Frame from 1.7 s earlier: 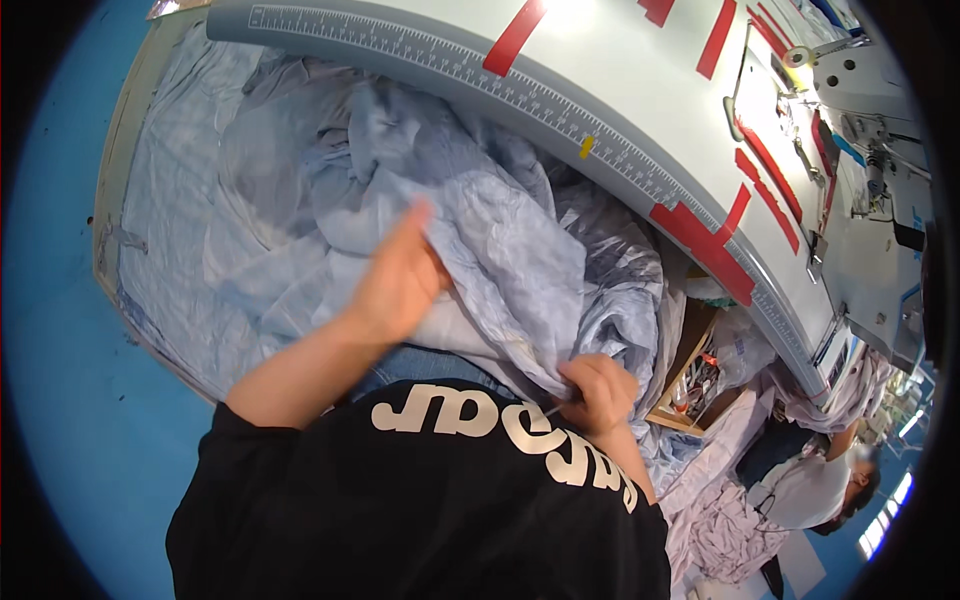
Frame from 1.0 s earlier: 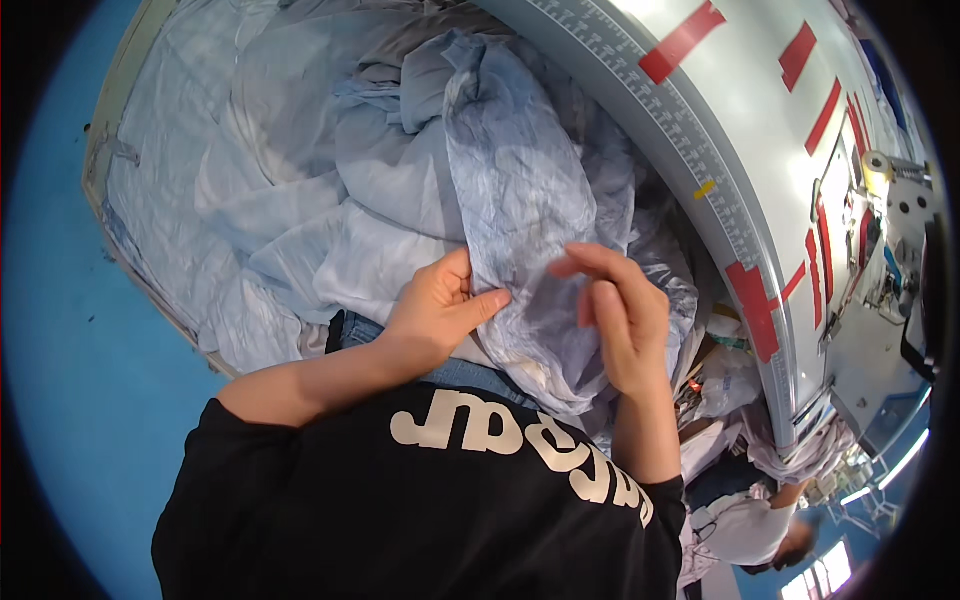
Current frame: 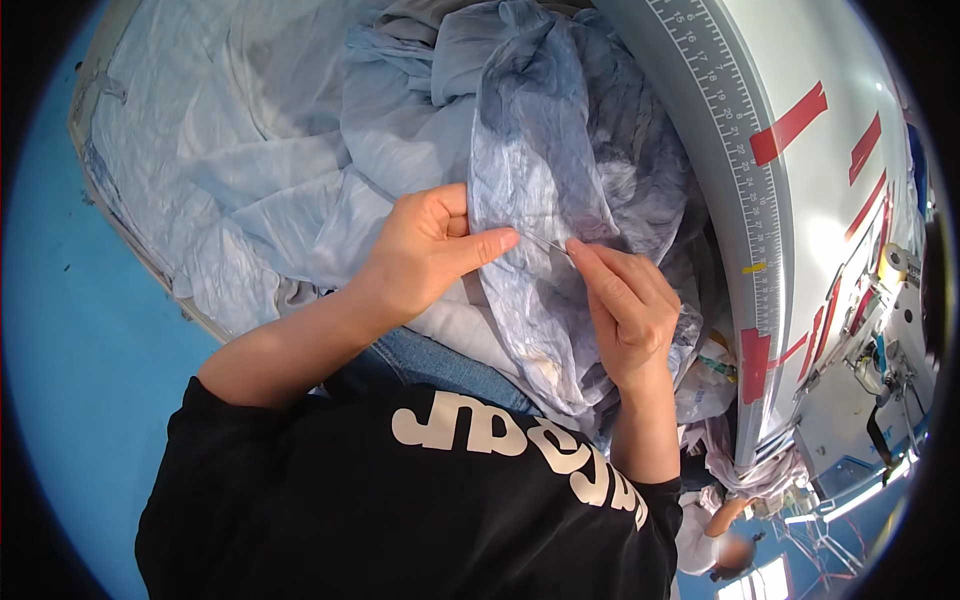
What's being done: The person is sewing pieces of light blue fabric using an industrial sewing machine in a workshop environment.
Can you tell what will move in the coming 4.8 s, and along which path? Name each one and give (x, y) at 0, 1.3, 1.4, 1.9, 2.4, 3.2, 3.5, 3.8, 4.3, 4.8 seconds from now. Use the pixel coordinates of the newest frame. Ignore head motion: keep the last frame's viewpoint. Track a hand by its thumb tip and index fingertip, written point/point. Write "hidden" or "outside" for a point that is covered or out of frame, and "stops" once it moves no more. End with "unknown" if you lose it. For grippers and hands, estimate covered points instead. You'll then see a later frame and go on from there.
thin metal awl: (549, 244) (548, 249) (549, 250) hidden hidden (543, 261) (537, 268) (556, 272) (554, 267) (544, 288)
left hand: (512, 237)/(521, 221) (497, 240)/(510, 218) (510, 235)/(516, 224) (498, 240)/(513, 221) (502, 243)/(516, 223) (511, 240)/(521, 224) (524, 256)/(522, 243) (514, 242)/(522, 228) (514, 248)/(527, 229) (515, 250)/(530, 230)

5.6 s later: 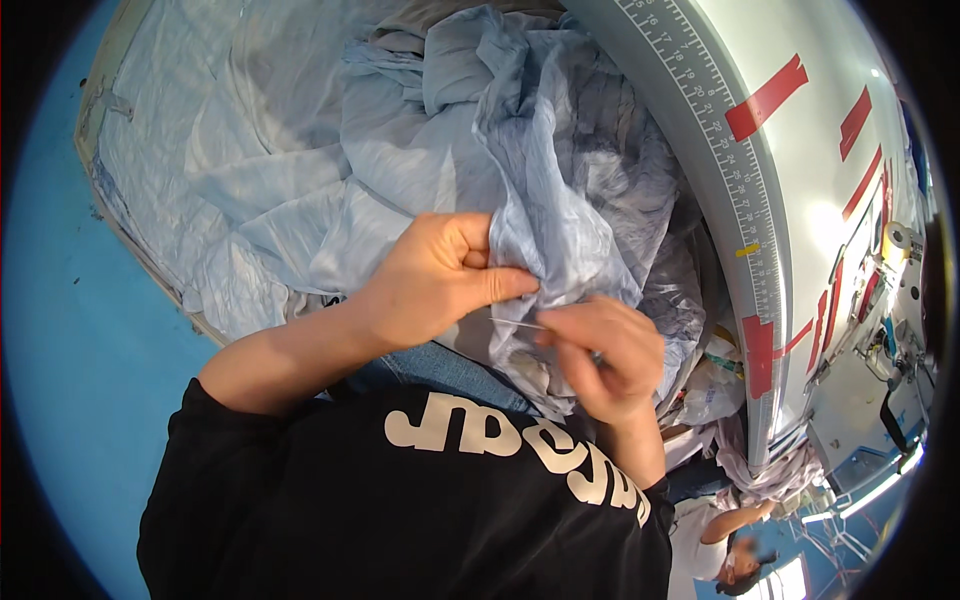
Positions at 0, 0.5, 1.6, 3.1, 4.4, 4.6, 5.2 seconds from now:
light blue patterned garment: (555, 240) (547, 236) (582, 366) (606, 379) (884, 412) (846, 220) (805, 149)
left hand: (529, 279)/(542, 266) (501, 230)/(499, 225) (461, 562)/(511, 515) (594, 498)/(589, 459) unknown
right hand: (564, 324)/(548, 311) (643, 332)/(638, 334) outside (671, 498)/(695, 445) (685, 519)/(696, 519) (705, 409)/(717, 403) (699, 345)/(709, 318)

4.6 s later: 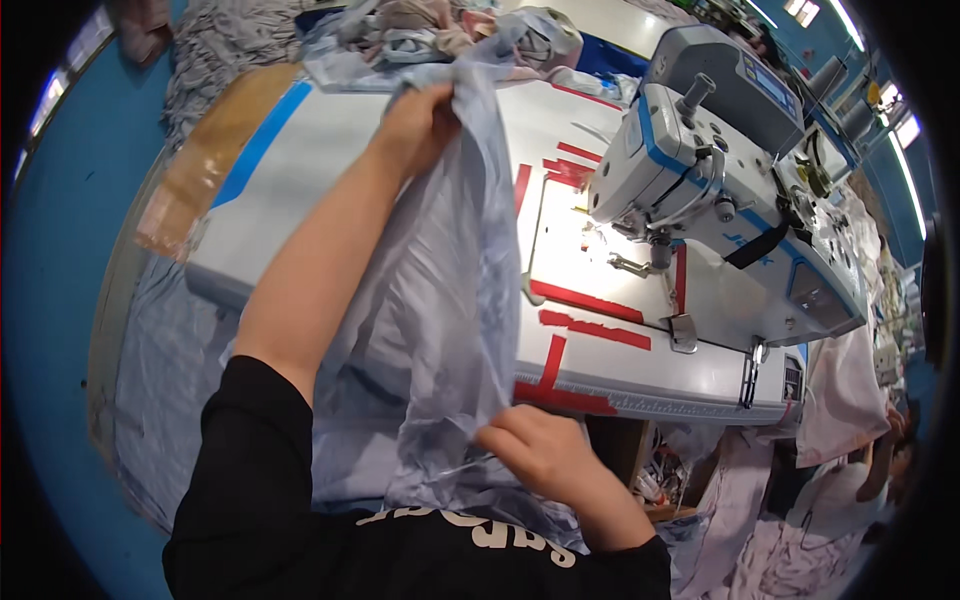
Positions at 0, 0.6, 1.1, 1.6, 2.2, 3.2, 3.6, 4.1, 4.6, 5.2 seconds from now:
light blue patterned garment: (435, 292) (441, 270) (441, 277) (442, 265) (446, 263) (451, 266) (452, 264) (452, 264) (457, 271) (456, 276)
thin metal awl: hidden hidden (538, 298) (533, 281) (527, 262) (528, 272) (528, 272) (528, 271) (520, 268) (580, 273)
left hand: (439, 92)/(455, 95) (501, 225)/(480, 227) (494, 228)/(447, 233) (489, 154)/(489, 181) (492, 254)/(460, 234) (507, 241)/(511, 242) (507, 241)/(509, 243) (507, 241)/(511, 245) (508, 246)/(519, 243) (517, 231)/(523, 230)
right hand: (499, 455)/(482, 445) (471, 424)/(453, 407) (532, 311)/(528, 286) (526, 301)/(526, 275) (548, 274)/(539, 266) (551, 298)/(544, 269) (551, 298)/(544, 269) (549, 295)/(542, 269) (541, 281)/(527, 264) (551, 288)/(555, 277)

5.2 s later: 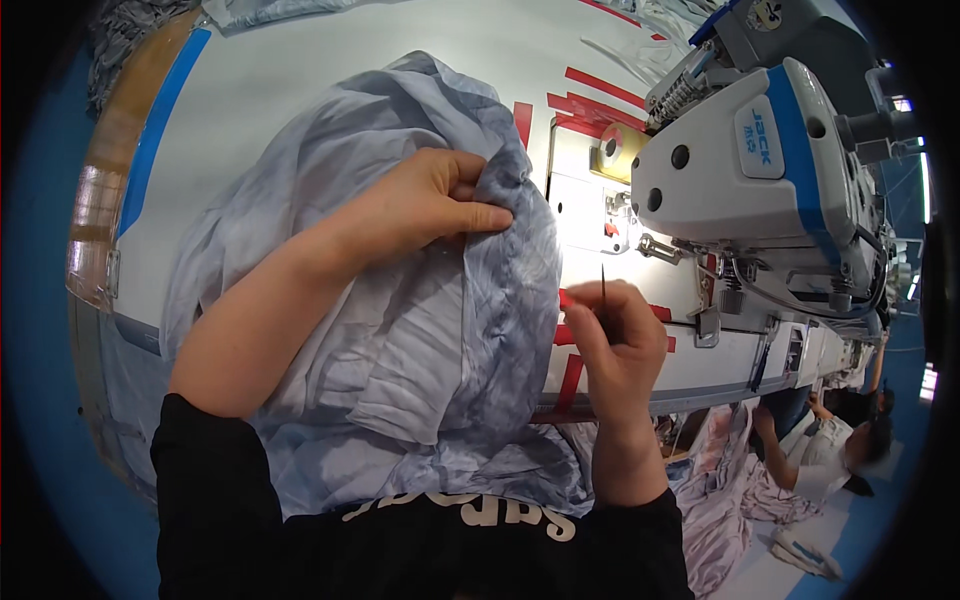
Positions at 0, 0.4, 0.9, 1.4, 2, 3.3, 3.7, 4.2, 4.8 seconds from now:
light blue patterned garment: (427, 292) (425, 293) (435, 292) (429, 287) (432, 283) (428, 281) (433, 289) (435, 287) (440, 308)
thin metal awl: (603, 285) (575, 249) (552, 171) (563, 176) (527, 253) (525, 251) (510, 252) (587, 275) (564, 263)
left hand: (512, 221)/(516, 209) (510, 217)/(513, 205) (513, 220)/(487, 201) (506, 232)/(486, 237) (506, 226)/(494, 243) (509, 225)/(500, 245) (513, 242)/(499, 260) (515, 241)/(487, 262) (523, 266)/(501, 281)
right hand: (563, 306)/(569, 290) (552, 254)/(557, 247) (520, 200)/(531, 189) (565, 222)/(569, 182) (557, 301)/(546, 252) (552, 299)/(545, 250) (540, 280)/(531, 256) (544, 288)/(561, 250) (531, 279)/(538, 274)

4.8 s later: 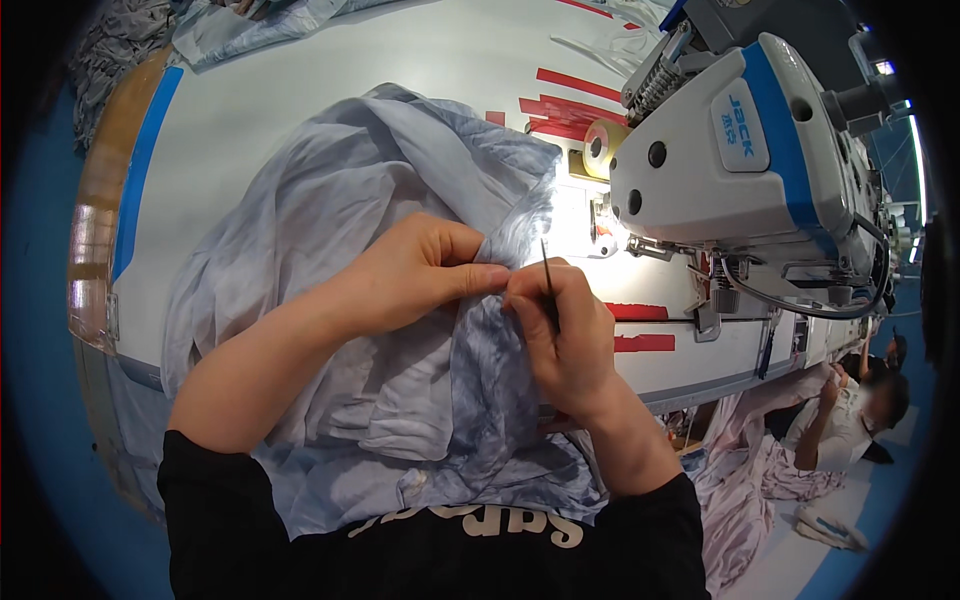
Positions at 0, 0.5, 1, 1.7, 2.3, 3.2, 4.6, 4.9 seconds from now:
light blue patterned garment: (427, 330) (418, 325) (396, 325) (409, 498) outside (440, 508) (490, 470) (489, 484)
thin metal awl: (547, 274) (612, 370) (537, 409) (417, 457) (528, 431) (643, 389) hidden hidden
left hand: (507, 281)/(487, 297) (482, 275)/(474, 275) (499, 261)/(471, 246) (385, 584)/(372, 563) outside (372, 532)/(347, 541) (418, 490)/(435, 476) (427, 486)/(444, 469)
right hand: (515, 294)/(522, 289) (585, 372)/(583, 355) (457, 423)/(429, 395) (458, 470)/(428, 451) outside (589, 412)/(598, 408) (643, 422)/(652, 418) (761, 367)/(767, 360)

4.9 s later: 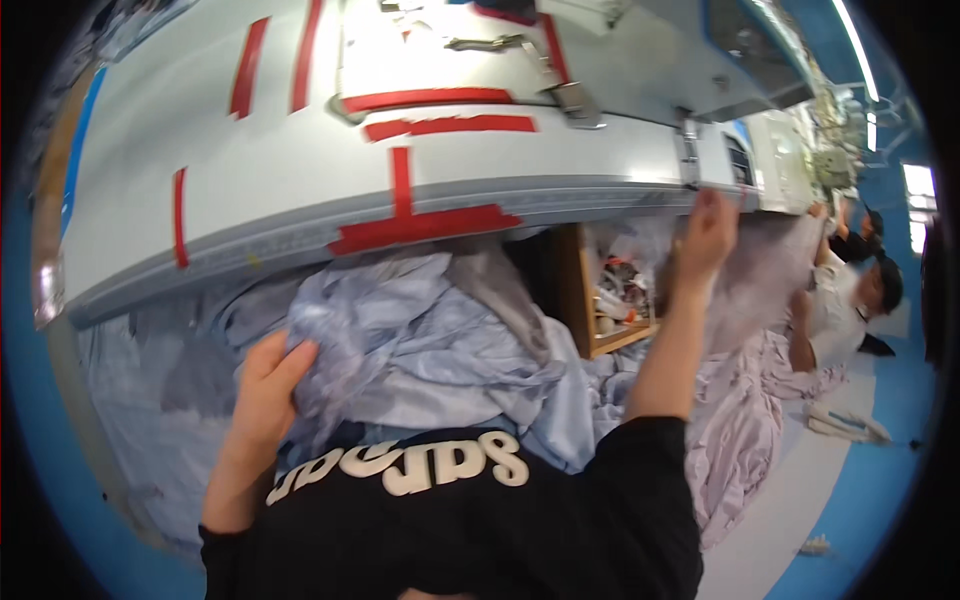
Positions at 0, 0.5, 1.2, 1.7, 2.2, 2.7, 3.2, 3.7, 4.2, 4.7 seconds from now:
light blue patterned garment: (382, 345) (342, 346) (337, 343) (341, 343) (343, 348) (277, 381) (264, 384) (271, 328) (278, 230) (311, 192)
dark thread snips: (690, 160) (658, 185) (393, 344) (404, 345) (475, 309) hidden hidden hidden hidden hidden
left hand: (309, 348)/(330, 331) (335, 340)/(361, 331) (332, 348)/(365, 338) (336, 352)/(368, 349) (334, 358)/(363, 348) (238, 311)/(260, 270) (110, 221)/(97, 164) (195, 248)/(203, 178) (191, 107)/(190, 102) (248, 80)/(251, 84)
right hand: (701, 197)/(707, 190) (650, 199)/(633, 186) (400, 365)/(407, 318) (409, 363)/(420, 318) (471, 322)/(472, 296) (589, 257)/(595, 241) (465, 470)/(393, 451) (318, 240)/(296, 175) (425, 202)/(428, 197) (531, 185)/(532, 185)

